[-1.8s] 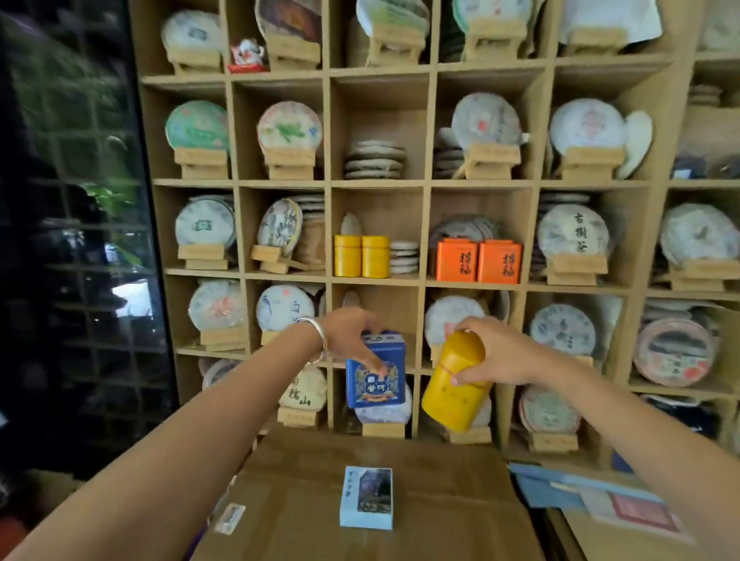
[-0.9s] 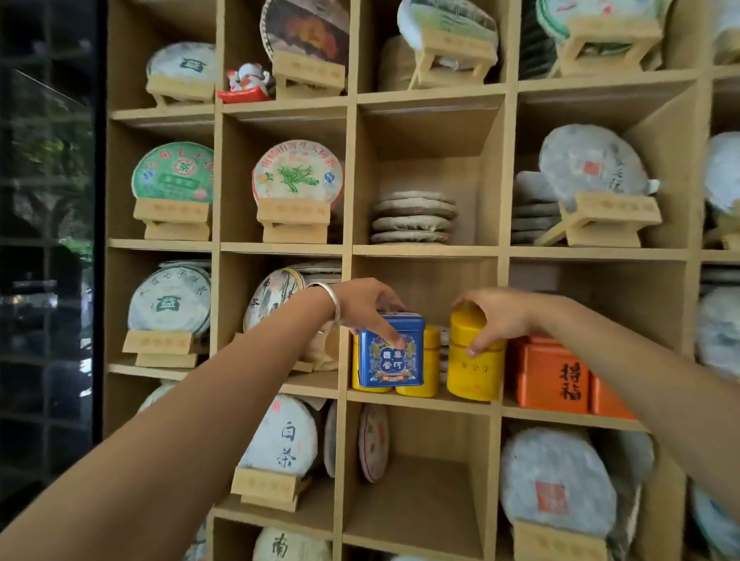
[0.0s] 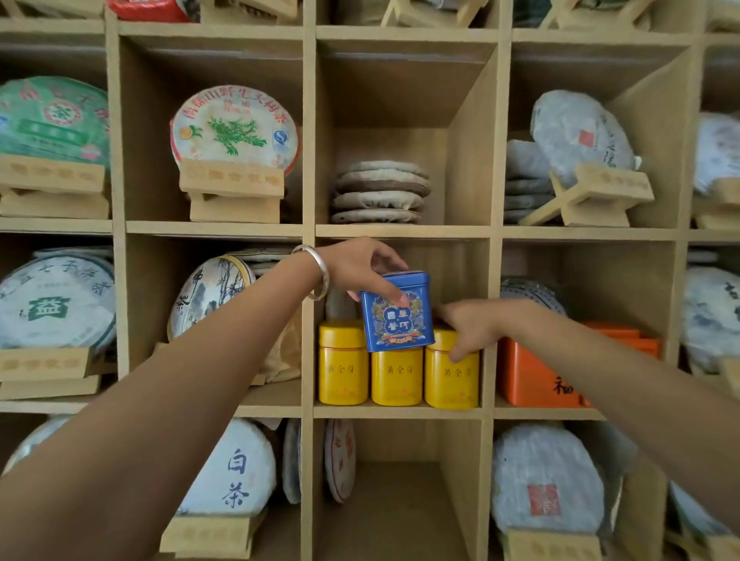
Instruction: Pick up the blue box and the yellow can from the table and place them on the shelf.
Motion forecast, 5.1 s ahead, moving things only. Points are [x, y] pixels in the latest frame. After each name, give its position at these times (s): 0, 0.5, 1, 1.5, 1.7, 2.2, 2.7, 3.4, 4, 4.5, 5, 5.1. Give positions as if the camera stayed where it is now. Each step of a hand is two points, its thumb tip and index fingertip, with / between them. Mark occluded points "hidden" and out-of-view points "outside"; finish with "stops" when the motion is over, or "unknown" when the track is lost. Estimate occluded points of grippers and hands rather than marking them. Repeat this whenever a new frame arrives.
blue square tea tin: [398, 311] [400, 290] [398, 289] [399, 297] stops
left hand: [403, 298]/[408, 271] [409, 283]/[412, 249] [408, 282]/[410, 246] [390, 308]/[377, 292] [391, 307]/[376, 290] [386, 307]/[370, 285] [387, 306]/[363, 276] [447, 433]/[456, 398] [445, 423]/[436, 383] [450, 431]/[439, 383] stops
right hand: [448, 359]/[433, 319] [436, 350]/[428, 313] [400, 298]/[413, 270] [402, 299]/[409, 285] [403, 300]/[412, 287] [399, 301]/[409, 285] [401, 300]/[413, 279] [478, 416]/[474, 394] [471, 408]/[470, 395] [471, 407]/[470, 390] [474, 408]/[472, 393] [478, 413]/[476, 400]

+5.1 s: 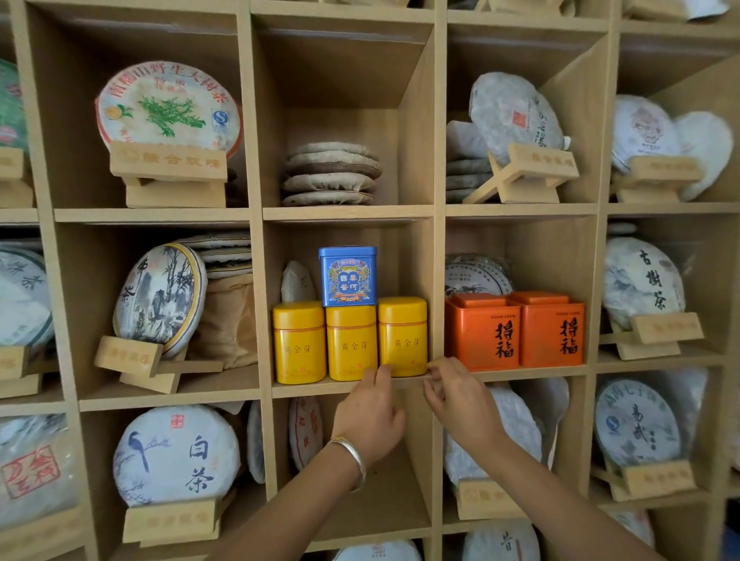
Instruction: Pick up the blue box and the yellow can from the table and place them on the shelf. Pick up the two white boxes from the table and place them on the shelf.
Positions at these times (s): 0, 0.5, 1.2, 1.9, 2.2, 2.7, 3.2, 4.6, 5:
left hand: [399, 402]/[393, 361] [458, 459]/[458, 430] unknown
right hand: [427, 380]/[426, 369] [509, 458]/[513, 442] unknown

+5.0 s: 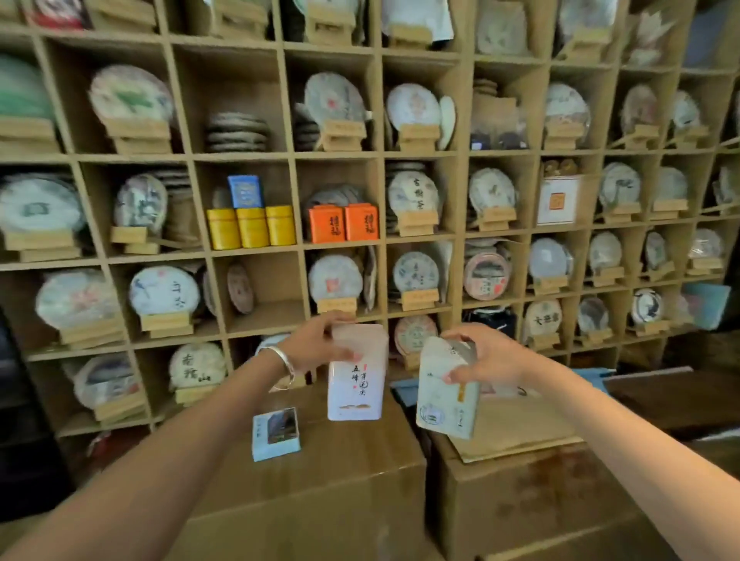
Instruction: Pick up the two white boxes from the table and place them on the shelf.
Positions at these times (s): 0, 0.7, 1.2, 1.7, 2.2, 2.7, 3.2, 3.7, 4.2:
pinkish-white tea box: [357, 372] [191, 236] [199, 140] [203, 120] [218, 126] stops
pale greenish-white tea box: [447, 387] [263, 233] [253, 148] [248, 124] [252, 126] [254, 127] [243, 126] stops
left hand: [357, 360]/[355, 322] [182, 215]/[179, 198] [189, 119]/[187, 107] [195, 98]/[194, 87] [213, 105]/[215, 96] [214, 106]/[215, 96] [226, 158]/[222, 126] [237, 179]/[227, 149] [234, 177]/[226, 148]
right hand: [443, 378]/[440, 335] [258, 217]/[251, 196] [248, 130]/[245, 113] [243, 105]/[239, 93] [247, 109]/[241, 103] [244, 109]/[253, 92] [256, 159]/[257, 129] [242, 174]/[244, 145] [242, 175]/[243, 144]

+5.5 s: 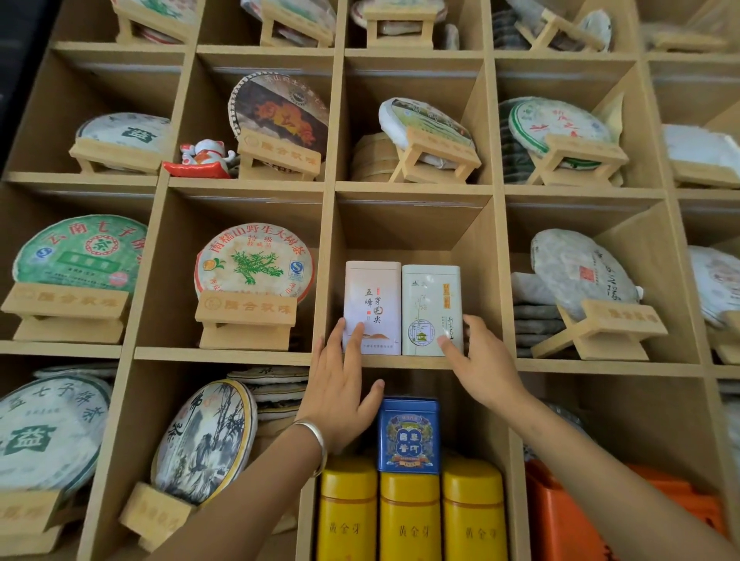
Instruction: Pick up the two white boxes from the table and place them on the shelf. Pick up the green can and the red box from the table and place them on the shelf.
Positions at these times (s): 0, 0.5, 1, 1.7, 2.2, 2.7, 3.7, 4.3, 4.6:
left hand: [383, 376]/[363, 319] [382, 376]/[363, 321] [412, 396]/[415, 354] outside unknown
right hand: [440, 336]/[455, 316] [441, 338]/[455, 315] [459, 339]/[471, 314] unknown

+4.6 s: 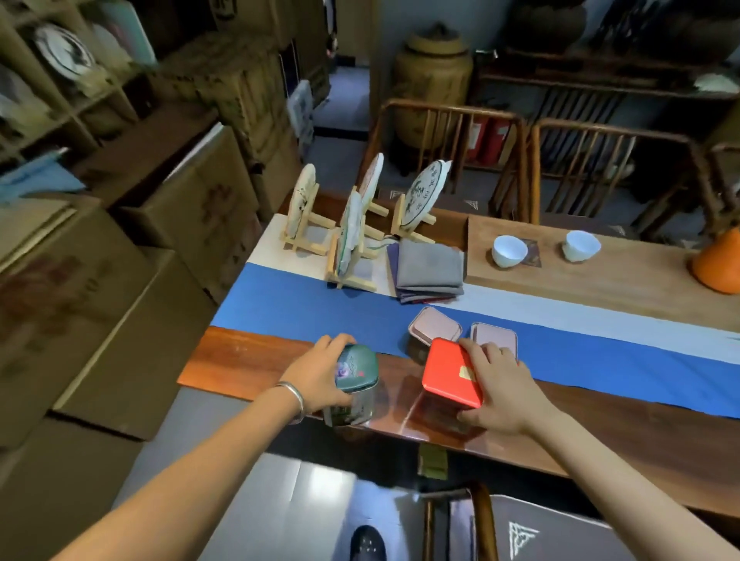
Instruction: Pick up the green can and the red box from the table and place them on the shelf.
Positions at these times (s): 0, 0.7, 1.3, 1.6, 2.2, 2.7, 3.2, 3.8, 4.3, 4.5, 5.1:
green and white tea can: [353, 384] outside hidden hidden hidden hidden hidden hidden hidden hidden hidden
red rectangular tea tin: [451, 385] [56, 513] hidden hidden hidden hidden hidden hidden hidden hidden hidden
left hand: [353, 400]/[355, 346] outside unknown
right hand: [454, 412]/[460, 335] [36, 544]/[9, 411] unknown

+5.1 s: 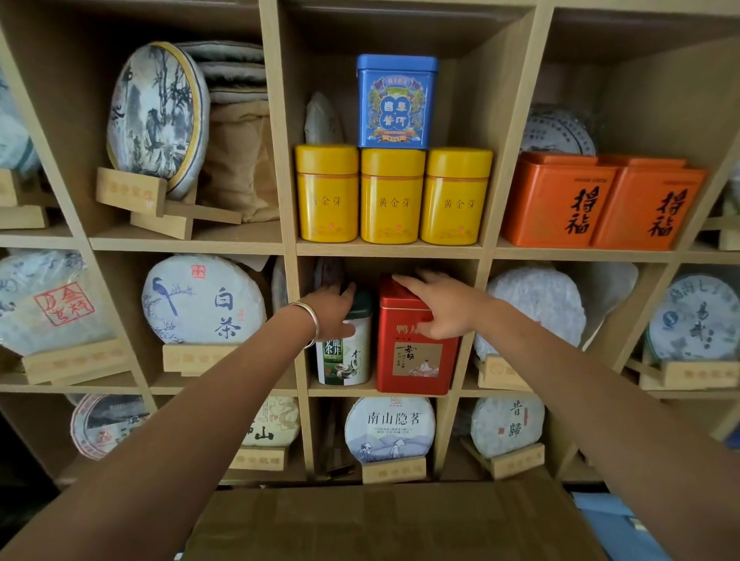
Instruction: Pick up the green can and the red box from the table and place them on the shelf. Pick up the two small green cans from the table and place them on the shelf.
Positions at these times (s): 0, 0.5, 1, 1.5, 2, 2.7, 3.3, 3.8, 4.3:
green and white tea can: [345, 339] [344, 340] [346, 341] [347, 340] [346, 340] [346, 343] [327, 360] [327, 360] hidden
red rectangular tea tin: [417, 337] [418, 336] [414, 335] [415, 336] [415, 335] [417, 336] [402, 351] [402, 351] hidden
left hand: [354, 325]/[352, 277] [351, 334]/[355, 279] [354, 333]/[355, 287] [355, 333]/[359, 286] [354, 334]/[358, 286] [366, 336]/[362, 273] [388, 328]/[391, 278] outside unknown
right hand: [414, 327]/[395, 270] [417, 336]/[398, 272] [410, 336]/[396, 270] [411, 337]/[395, 271] [414, 337]/[396, 271] [414, 335]/[407, 270] [430, 346]/[436, 291] outside unknown

